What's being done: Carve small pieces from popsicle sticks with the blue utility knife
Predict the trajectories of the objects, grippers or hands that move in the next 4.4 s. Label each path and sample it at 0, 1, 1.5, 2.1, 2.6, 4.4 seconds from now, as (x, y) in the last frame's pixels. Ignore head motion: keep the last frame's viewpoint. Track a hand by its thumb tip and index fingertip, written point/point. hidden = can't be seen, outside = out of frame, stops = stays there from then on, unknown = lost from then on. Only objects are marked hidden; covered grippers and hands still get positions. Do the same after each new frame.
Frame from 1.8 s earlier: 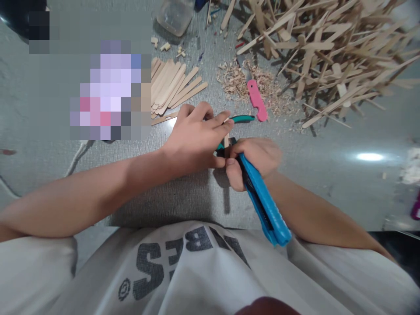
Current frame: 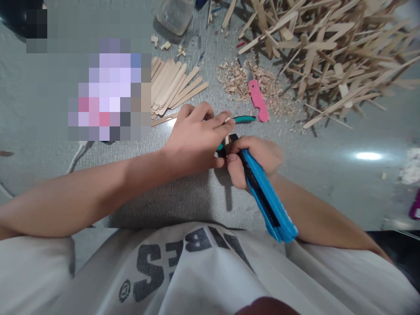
blue utility knife: (264, 192) (253, 193) (258, 197) (264, 202) (276, 181) (257, 155)
wooden popsicle stick: (227, 140) (228, 139) (227, 141) (226, 141) (222, 141) (214, 117)
left hand: (224, 152)/(237, 125) (222, 149)/(238, 124) (225, 151)/(238, 127) (225, 156)/(231, 128) (228, 160)/(227, 122) (230, 132)/(216, 126)
right hand: (231, 155)/(232, 158) (230, 156)/(229, 160) (228, 158)/(231, 163) (227, 163)/(233, 168) (245, 144)/(248, 147) (245, 131)/(252, 95)

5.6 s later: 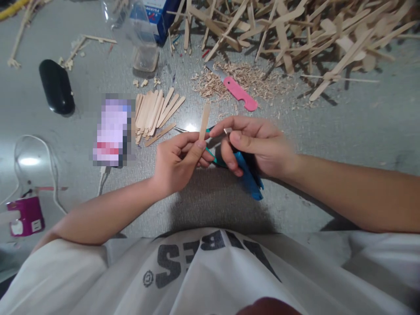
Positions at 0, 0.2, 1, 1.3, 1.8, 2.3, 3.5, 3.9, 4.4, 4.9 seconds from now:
blue utility knife: (246, 171) (244, 177) (244, 186) (248, 189) (258, 194) (250, 186) (261, 154) (213, 144) (233, 151) hidden
wooden popsicle stick: (203, 127) (205, 128) (213, 135) (214, 135) (213, 138) (217, 135) (208, 127) (206, 126) (208, 132) (213, 164)
left hand: (213, 137)/(210, 143) (218, 138)/(211, 146) (214, 148)/(204, 155) (217, 149)/(206, 156) (218, 153)/(208, 160) (229, 147)/(206, 154) (223, 136)/(200, 144) (220, 137)/(198, 144) (208, 142)/(201, 150) (205, 174)/(207, 163)
right hand: (224, 136)/(212, 139) (211, 142)/(219, 151) (206, 151)/(225, 153) (206, 150)/(225, 155) (207, 152)/(227, 157) (205, 150)/(232, 156) (226, 149)/(257, 152) (207, 144)/(228, 151) (212, 162)/(226, 158) unknown

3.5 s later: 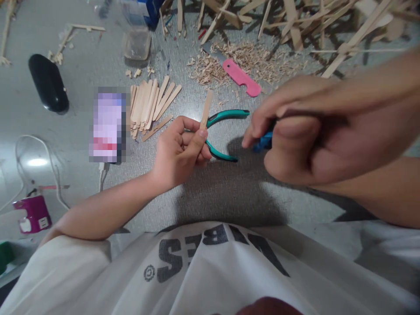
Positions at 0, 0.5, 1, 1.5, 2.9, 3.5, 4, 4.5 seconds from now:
blue utility knife: (264, 142) (212, 134) (234, 141) hidden (218, 168) hidden hidden (219, 162)
wooden popsicle stick: (205, 116) (204, 115) (205, 121) (213, 156) (210, 167) stops
green-handled needle-nose pliers: (209, 131) (209, 131) (208, 133) hidden (201, 108) stops
left hand: (221, 124)/(198, 136) (218, 126)/(196, 136) (206, 132)/(199, 142) (206, 167)/(207, 156) (205, 185)/(220, 157) (209, 187)/(220, 155) (210, 184)/(220, 153) (209, 190)/(220, 159)
right hand: (224, 138)/(259, 140) (205, 135)/(228, 142) (212, 154)/(227, 150) unknown

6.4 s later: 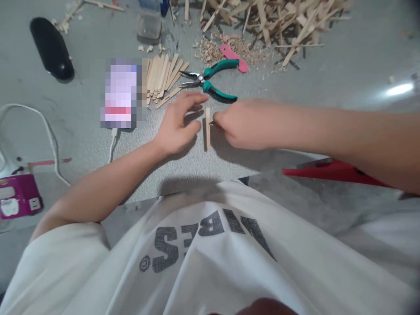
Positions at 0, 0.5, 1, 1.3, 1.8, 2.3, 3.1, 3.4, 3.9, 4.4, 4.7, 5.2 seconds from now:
blue utility knife: (213, 123) (216, 127) (220, 131) (224, 130) (224, 133) (225, 137) (232, 136) (242, 133) (237, 128) (231, 124) (233, 120) (232, 121)
wooden popsicle stick: (208, 127) (183, 98) (186, 97) (190, 101) (190, 102) (189, 105) (192, 106) (193, 106) (193, 100) (194, 97) stops
left hand: (200, 128)/(210, 105) (196, 100)/(184, 108) (197, 103)/(186, 111) (196, 110)/(189, 116) (199, 109)/(191, 118) (197, 112)/(189, 121) (200, 115)/(187, 124) (201, 113)/(187, 125) (204, 108)/(189, 120) (208, 103)/(189, 119) stops
right hand: (227, 129)/(229, 134) (195, 98)/(204, 107) (192, 109)/(203, 123) (194, 110)/(205, 124) (193, 112)/(205, 125) (190, 112)/(205, 126) (192, 116)/(208, 123) (191, 116)/(207, 124) (188, 111)/(207, 120) (190, 109)/(208, 121) (190, 103)/(209, 120) (191, 101)/(208, 115)

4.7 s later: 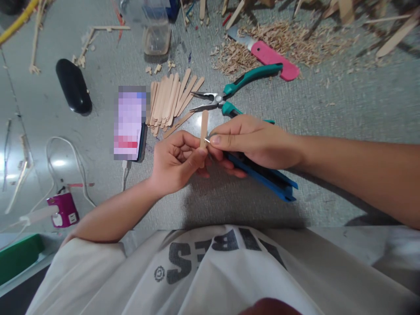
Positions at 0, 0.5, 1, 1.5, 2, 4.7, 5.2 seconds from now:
blue utility knife: (257, 172) (256, 171) (254, 171) (249, 171) (249, 172) outside outside
right hand: (196, 146)/(224, 161) (200, 137)/(223, 155) (199, 143)/(220, 158) (197, 144)/(220, 161) (203, 139)/(218, 158) unknown

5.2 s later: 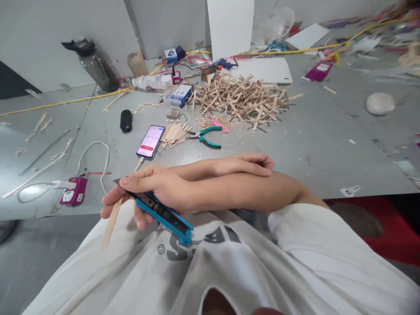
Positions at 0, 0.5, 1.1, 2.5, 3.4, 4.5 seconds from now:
blue utility knife: (187, 179) (208, 155) (206, 155) (209, 169) (211, 171) (214, 169)
wooden popsicle stick: (156, 175) (186, 146) (187, 142) (191, 152) stops

